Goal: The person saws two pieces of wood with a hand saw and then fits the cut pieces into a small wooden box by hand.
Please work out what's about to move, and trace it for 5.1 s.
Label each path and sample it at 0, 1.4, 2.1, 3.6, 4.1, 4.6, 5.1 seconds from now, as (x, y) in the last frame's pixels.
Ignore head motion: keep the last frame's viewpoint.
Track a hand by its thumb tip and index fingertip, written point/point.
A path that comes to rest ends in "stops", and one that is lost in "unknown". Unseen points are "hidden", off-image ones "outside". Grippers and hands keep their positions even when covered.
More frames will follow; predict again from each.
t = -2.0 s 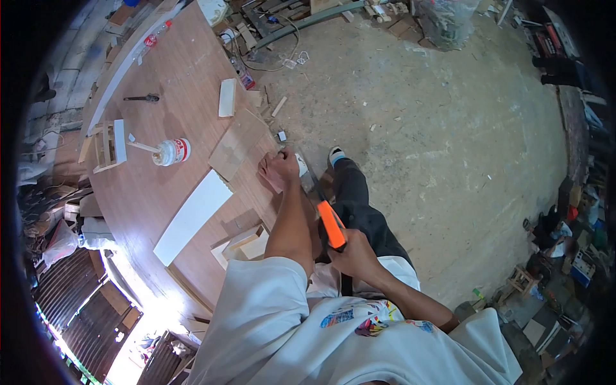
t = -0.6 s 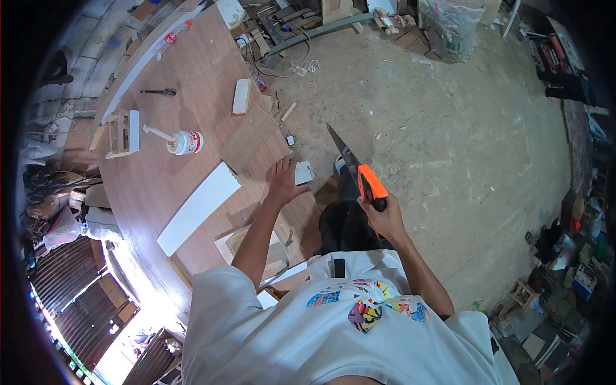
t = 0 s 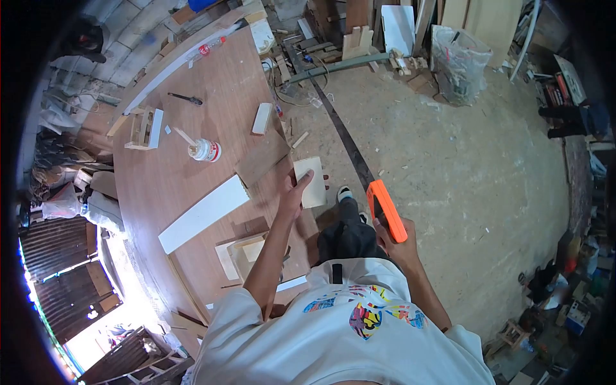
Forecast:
hand saw with orange handle: (369, 183) (350, 150) (316, 162) (289, 155) (294, 151) (292, 150) (288, 149)
small white-faced wood block: (310, 182) (294, 174) (303, 185) stops
left hand: (310, 172)/(314, 165) (303, 183)/(287, 164) (293, 172)/(289, 169) stops
right hand: (374, 220)/(379, 231) (350, 163)/(355, 159) (324, 186)/(328, 183) (292, 175)/(294, 173) (298, 173)/(301, 174) (295, 167)/(297, 166) (292, 163)/(293, 161)

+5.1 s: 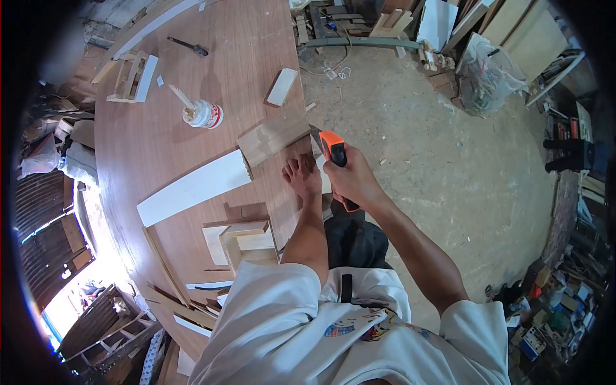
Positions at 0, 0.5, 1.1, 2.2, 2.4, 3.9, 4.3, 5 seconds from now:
hand saw with orange handle: (328, 147) (330, 137) (327, 133) (341, 149) (334, 149) (326, 143) (329, 144) (333, 147)
right hand: (330, 166)/(332, 164) (329, 153)/(332, 154) (322, 139)/(325, 140) (343, 162)/(348, 159) (332, 159)/(336, 158) (322, 153)/(324, 152) (326, 156)/(328, 153) (334, 162)/(338, 159)

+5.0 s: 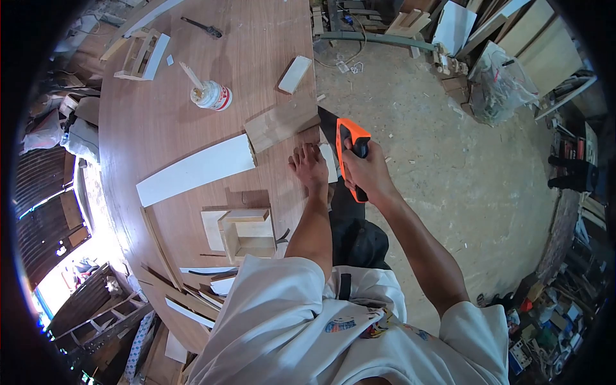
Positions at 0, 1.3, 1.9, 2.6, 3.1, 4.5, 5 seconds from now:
hand saw with orange handle: (344, 138) (331, 120) (332, 120) (333, 124) (377, 180) (342, 176) (344, 168)
small white-faced wood block: (326, 164) (326, 163) (326, 163) (327, 164) (322, 193) stops
left hand: (314, 147)/(307, 145) (315, 147)/(309, 146) (316, 149)/(308, 143) (316, 148)/(310, 145) (314, 176)/(310, 172) stops
right hand: (344, 153)/(348, 151) (328, 124)/(331, 124) (328, 123)/(331, 120) (329, 129)/(332, 128) (382, 196)/(390, 193) (337, 187)/(341, 185) (339, 167)/(343, 168)

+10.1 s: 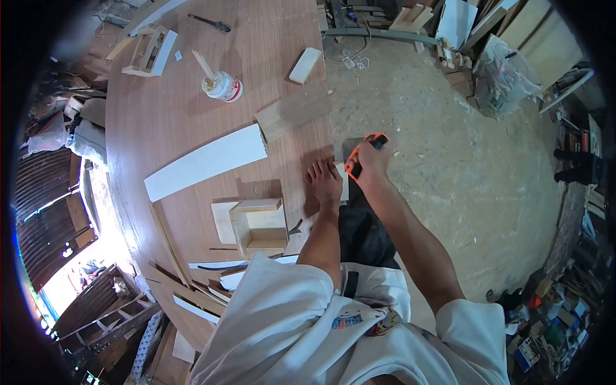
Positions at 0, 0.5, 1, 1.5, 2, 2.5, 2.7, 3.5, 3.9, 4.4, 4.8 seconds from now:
hand saw with orange handle: (358, 153) (359, 156) (359, 155) (359, 156) (361, 156) (362, 155) (362, 158) (437, 195) (436, 206) (440, 181) (432, 181)
small white-faced wood block: (341, 182) (340, 182) (341, 182) (341, 181) (340, 181) (340, 180) (340, 181) (338, 179) (338, 173) (372, 163) (381, 162)
left hand: (330, 164)/(323, 163) (331, 162)/(324, 162) (330, 162)/(324, 162) (330, 163)/(324, 163) (330, 160)/(324, 161) (330, 163)/(324, 162) (329, 163)/(323, 162) (349, 169)/(325, 160) (346, 165)/(326, 152) (345, 145)/(376, 133) (351, 138)/(391, 130)
right hand: (357, 147)/(363, 145) (358, 149)/(362, 148) (357, 147)/(363, 146) (358, 150)/(363, 149) (361, 146)/(363, 146) (366, 143)/(368, 145) (364, 148)/(367, 150) (434, 210)/(436, 212) (437, 208)/(437, 209) (437, 187)/(437, 188) (430, 185)/(431, 185)

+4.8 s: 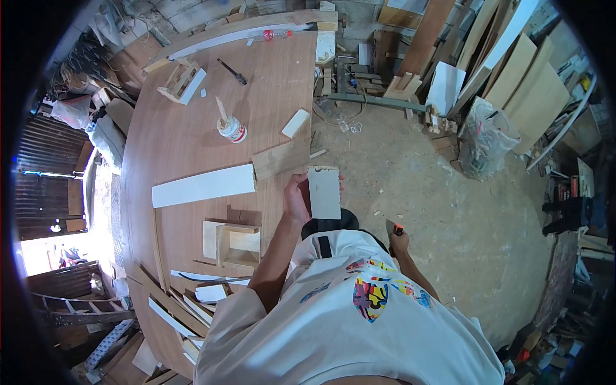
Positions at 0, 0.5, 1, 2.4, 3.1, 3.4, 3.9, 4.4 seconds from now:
hand saw with orange handle: (395, 229) (396, 233) (392, 234) (393, 232) (391, 232) (392, 234) (390, 237) (361, 208)
small white-faced wood block: (324, 193) (330, 183) (340, 175) (351, 164) (353, 161) (351, 163) (308, 195) (308, 206)
left hand: (303, 173)/(335, 171) (325, 192)/(326, 169) (342, 190)/(341, 161) (350, 183)/(349, 158) (358, 181)/(344, 157) (360, 181)/(339, 155) (312, 208)/(308, 187) (309, 202)/(307, 192)
right hand: (393, 233)/(393, 233) (393, 238)/(394, 237) (390, 238)/(390, 239) (390, 236)/(390, 235) (388, 236)/(389, 235) (388, 238)/(389, 238) (386, 240)/(388, 237) (359, 211)/(362, 214)

